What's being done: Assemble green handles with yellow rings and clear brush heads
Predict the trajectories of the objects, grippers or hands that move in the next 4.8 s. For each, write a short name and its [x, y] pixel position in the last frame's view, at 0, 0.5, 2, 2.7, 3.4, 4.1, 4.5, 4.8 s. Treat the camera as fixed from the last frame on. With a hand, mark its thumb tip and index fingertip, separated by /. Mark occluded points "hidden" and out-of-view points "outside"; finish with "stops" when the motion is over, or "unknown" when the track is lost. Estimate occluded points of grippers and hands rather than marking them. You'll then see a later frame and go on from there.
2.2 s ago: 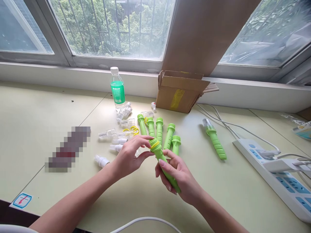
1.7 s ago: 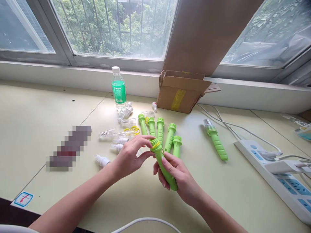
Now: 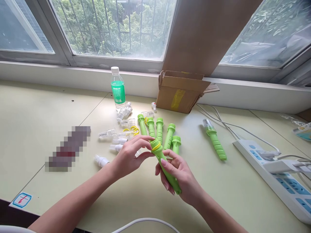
right hand: [162, 159]/[158, 158] [162, 158]/[156, 162] [161, 159]/[157, 161] [163, 157]/[156, 162] [162, 158]/[157, 165] [162, 159]/[158, 158] [162, 160]/[159, 159] [163, 157]/[157, 164]

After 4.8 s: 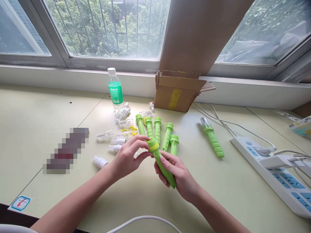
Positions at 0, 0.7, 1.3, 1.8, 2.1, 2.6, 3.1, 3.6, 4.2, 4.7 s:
left hand: [150, 153]/[150, 150] [150, 154]/[150, 151] [151, 155]/[149, 151] [149, 154]/[151, 150] [151, 154]/[149, 151] [150, 153]/[150, 150] [151, 157]/[150, 153] [150, 155]/[151, 149] [149, 153]/[146, 151] [141, 150]/[143, 136]
right hand: [160, 156]/[154, 163] [160, 155]/[156, 164] [159, 156]/[156, 165] [160, 157]/[157, 157] [159, 156]/[155, 157] [161, 155]/[156, 165] [161, 158]/[157, 159] [161, 155]/[154, 166] [162, 155]/[154, 164] [164, 153]/[152, 155]

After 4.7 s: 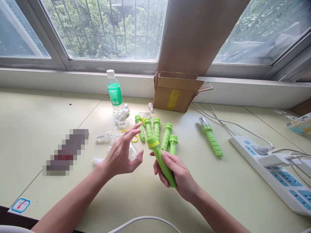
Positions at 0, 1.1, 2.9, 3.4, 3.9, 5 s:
green ribbed handle: [161, 162] [161, 162] hidden hidden hidden [159, 141]
yellow ring: [154, 144] [153, 144] hidden hidden hidden [154, 135]
small white plastic insert: hidden hidden [140, 135] [141, 136] [138, 135] [139, 126]
left hand: [140, 150]/[142, 137] [122, 151]/[125, 151] [137, 144]/[140, 139] [136, 145]/[138, 141] [134, 143]/[136, 140] [144, 131]/[135, 117]

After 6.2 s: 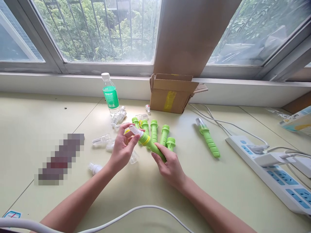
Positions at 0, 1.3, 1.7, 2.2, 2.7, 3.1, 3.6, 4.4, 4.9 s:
small white plastic insert: [137, 132] [142, 128] [137, 134] [135, 133] stops
clear plastic head cap: [134, 157] [116, 124] [134, 132] [133, 132] stops
left hand: [141, 135]/[135, 127] [118, 123]/[108, 117] [136, 133]/[128, 123] [136, 133]/[129, 125] [136, 134]/[128, 125] [135, 133]/[127, 124] [135, 134]/[127, 124] [137, 134]/[127, 125] [138, 134]/[127, 125]

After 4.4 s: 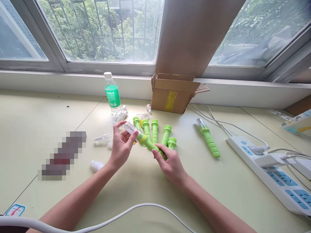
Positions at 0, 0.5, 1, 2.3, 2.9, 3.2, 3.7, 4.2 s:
green ribbed handle: [153, 148] [154, 148] [156, 146] [151, 152] [155, 148] [151, 148] [155, 154] [153, 148]
left hand: [138, 133]/[128, 124] [139, 133]/[128, 124] [136, 131]/[135, 127] [135, 130]/[137, 132] [136, 130]/[140, 128] stops
right hand: [153, 152]/[151, 150] [154, 151]/[153, 150] [156, 151]/[158, 146] [151, 156]/[150, 155] [156, 154]/[154, 144] [154, 155]/[153, 144] [155, 151]/[153, 163] [156, 155]/[153, 147]

